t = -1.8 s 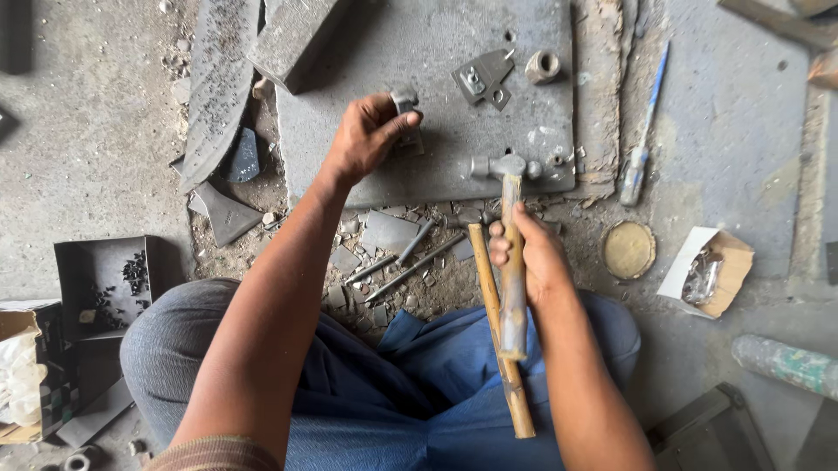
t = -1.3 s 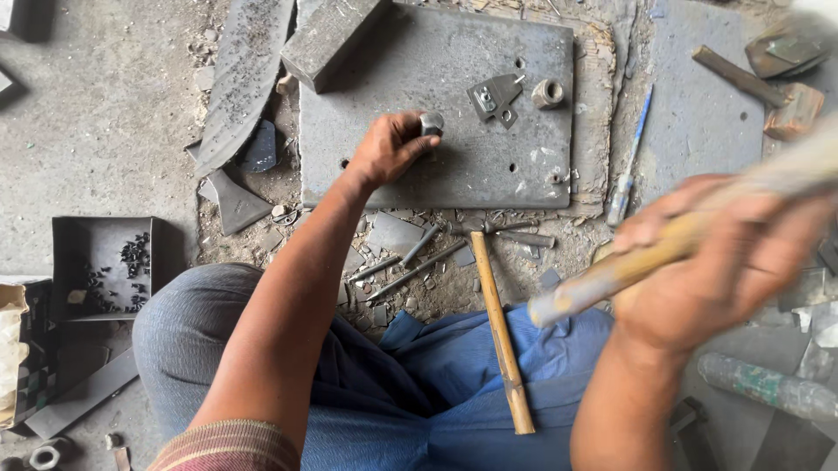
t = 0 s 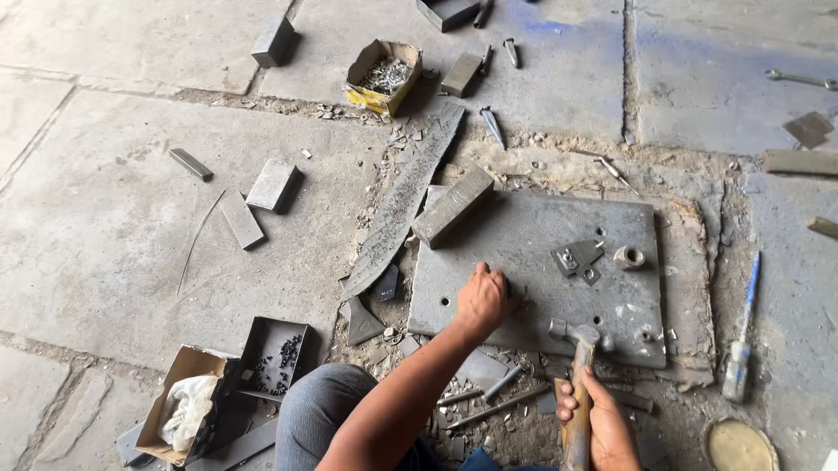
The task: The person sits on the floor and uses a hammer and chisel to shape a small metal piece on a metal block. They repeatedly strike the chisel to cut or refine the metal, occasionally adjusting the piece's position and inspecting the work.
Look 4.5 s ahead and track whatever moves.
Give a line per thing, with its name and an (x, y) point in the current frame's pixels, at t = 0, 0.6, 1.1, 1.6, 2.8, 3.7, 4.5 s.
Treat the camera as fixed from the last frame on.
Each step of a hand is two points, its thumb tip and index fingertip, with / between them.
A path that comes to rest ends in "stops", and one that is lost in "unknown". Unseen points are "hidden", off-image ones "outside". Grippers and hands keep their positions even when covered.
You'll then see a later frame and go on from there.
ball-peen hammer with wooden handle: (580, 392) (577, 413) (581, 415) (578, 405) (606, 396) (687, 387) (583, 396)
short steel chisel: hidden (513, 266) (522, 277) (527, 276) (527, 277) (529, 283) (520, 261)
left hand: (517, 293)/(495, 278) (521, 276)/(520, 261) (523, 288)/(518, 285) (525, 288)/(521, 285) (531, 289)/(526, 288) (530, 296)/(520, 296) (530, 274)/(520, 268)
right hand: (585, 370)/(573, 372) (586, 380)/(569, 376) (592, 380)/(572, 376) (577, 388)/(573, 382) (591, 386)/(599, 362) (664, 393)/(691, 355) (573, 378)/(577, 368)

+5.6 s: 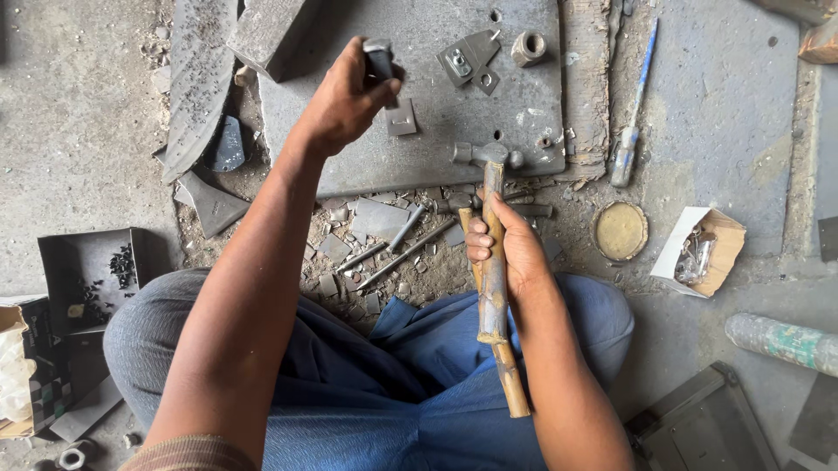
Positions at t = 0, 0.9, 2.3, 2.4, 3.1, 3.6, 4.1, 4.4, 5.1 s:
ball-peen hammer with wooden handle: (492, 229) (480, 226) (709, 261) (691, 232) (500, 183) (422, 141) (493, 137) (411, 156) (400, 156)
short steel chisel: (380, 63) (400, 87) (417, 97) (420, 100) (412, 90) (419, 99) (409, 91) (412, 89) (420, 82)
left hand: (397, 86)/(384, 61) (411, 102)/(404, 104) (421, 113)/(416, 106) (424, 113)/(414, 107) (419, 102)/(412, 103) (422, 112)/(419, 99) (418, 106)/(414, 97) (415, 111)/(417, 89) (421, 102)/(416, 70)
right hand: (495, 194)/(480, 194) (504, 197)/(486, 194) (825, 208)/(808, 186) (712, 175)/(715, 149) (556, 183)/(557, 145) (496, 145)/(506, 112) (576, 126)/(606, 69) (459, 137)/(471, 91) (470, 135)/(492, 99)

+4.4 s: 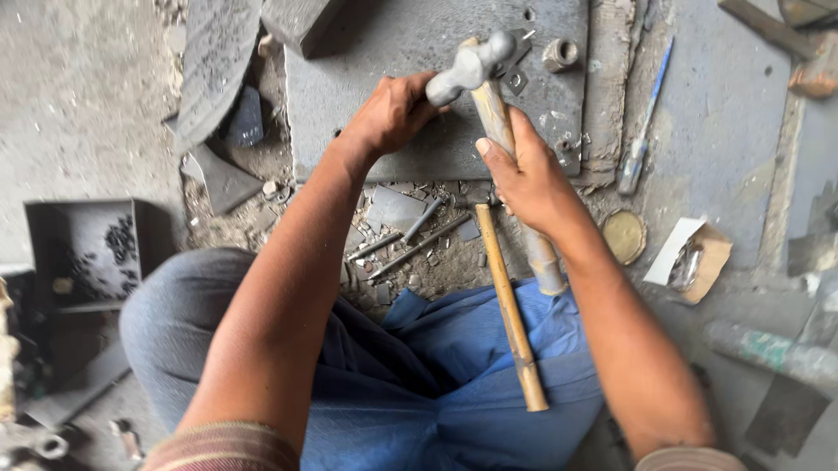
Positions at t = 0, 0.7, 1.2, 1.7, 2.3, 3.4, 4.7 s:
ball-peen hammer with wooden handle: (505, 150) (514, 149) (570, 205) (570, 205) hidden (571, 225) (596, 193)
short steel chisel: (437, 80) (446, 76) (393, 75) (397, 49) (390, 42) (453, 55) (422, 119)
thick steel ring die: (560, 54) (560, 54) (560, 54) (572, 12) hidden (281, 132) (281, 132)
left hand: (439, 104)/(442, 81) (445, 95)/(443, 62) (415, 86)/(389, 85) (423, 89)/(392, 68) (412, 57)/(402, 58) (453, 73)/(457, 60) (428, 139)/(422, 137)
right hand: (497, 134)/(512, 90) (513, 134)/(538, 101) (538, 140)/(546, 135) (546, 45)/(556, 13) (453, 126)/(466, 82) (511, 198)/(502, 192) (511, 180)/(509, 176)

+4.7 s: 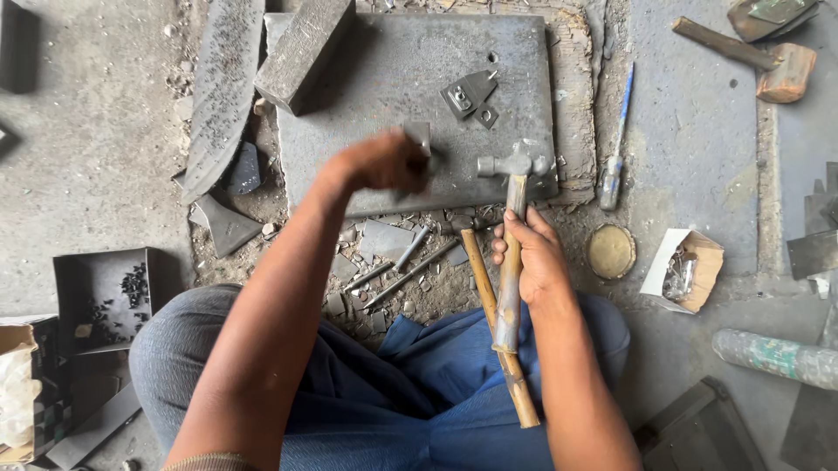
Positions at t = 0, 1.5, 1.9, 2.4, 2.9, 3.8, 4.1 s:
ball-peen hammer with wooden handle: (513, 235) (493, 212) (506, 219) (525, 197) (493, 194) (501, 181) (501, 202)
short steel chisel: (412, 170) (412, 254) stops
small flat metal piece: (416, 136) (399, 119) (396, 132) (402, 129) (406, 129) (405, 129) (405, 137)
left hand: (424, 186)/(420, 184) (387, 111)/(383, 118) (402, 146)/(379, 126) (389, 127)/(393, 131) (393, 128)/(397, 127) (390, 130)/(393, 131) (391, 131)/(393, 143)
right hand: (507, 215)/(505, 211) (464, 208)/(460, 191) (473, 206)/(470, 204) (463, 201)/(470, 174) (424, 202)/(454, 157) (423, 198)/(449, 152) (439, 207)/(462, 174)

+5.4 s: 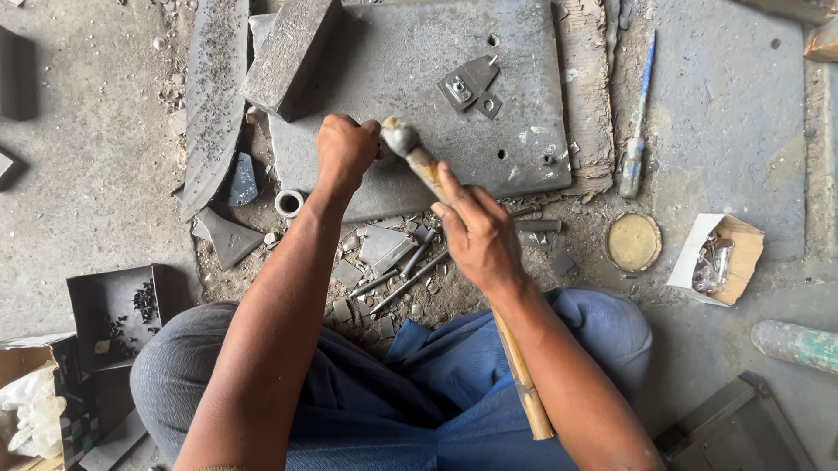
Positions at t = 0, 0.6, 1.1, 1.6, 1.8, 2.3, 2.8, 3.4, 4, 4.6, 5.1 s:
ball-peen hammer with wooden handle: (439, 186) (437, 187) (445, 175) (465, 164) (461, 154) (415, 170) (411, 146) (422, 157) (460, 145) (410, 145) (420, 152)
small flat metal piece: hidden (378, 150) (382, 145) (371, 138) (373, 135) (365, 140) (370, 135) (371, 136) (364, 121) (373, 134) (368, 131)
left hand: (369, 126)/(369, 145) (368, 126)/(368, 144) (362, 116)/(368, 139) (362, 135)/(343, 151) (354, 136)/(328, 130) (340, 135)/(333, 130) (341, 141)/(331, 135) (353, 137)/(332, 127) (372, 135)/(361, 119) (361, 137)/(330, 118) (360, 133)/(329, 116)
right hand: (440, 208)/(443, 166) (436, 203)/(441, 162) (443, 197)/(451, 159) (459, 183)/(480, 138) (448, 177)/(469, 129) (422, 178)/(419, 134) (411, 165)/(412, 117) (424, 174)/(425, 132) (452, 161)/(470, 118) (412, 164)/(413, 122) (422, 177)/(422, 132)

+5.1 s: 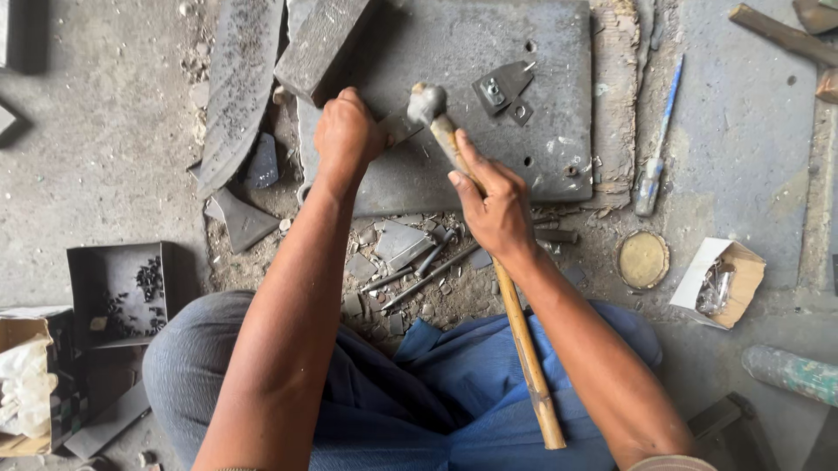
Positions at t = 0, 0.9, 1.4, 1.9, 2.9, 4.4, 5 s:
ball-peen hammer with wooden handle: (456, 152) (508, 204) (520, 240) (511, 251) (519, 261) (533, 257) (545, 238)
short steel chisel: (435, 254) (435, 254) (435, 254) (435, 254) (435, 254) (412, 116) (420, 116)
small flat metal piece: (399, 127) (404, 119) (416, 122) (396, 129) (408, 150) (416, 151) (416, 151)
left hand: (387, 128)/(358, 108) (399, 132)/(384, 106) (461, 168)/(419, 184) (400, 148)/(379, 108) (402, 158)/(410, 127) (426, 135)/(418, 127) (436, 135)/(425, 130)
right hand: (454, 176)/(461, 133) (493, 190)/(499, 155) (509, 216)/(518, 191) (498, 215)/(526, 184) (495, 220)/(519, 186) (524, 217)/(516, 211) (531, 213)/(531, 192)

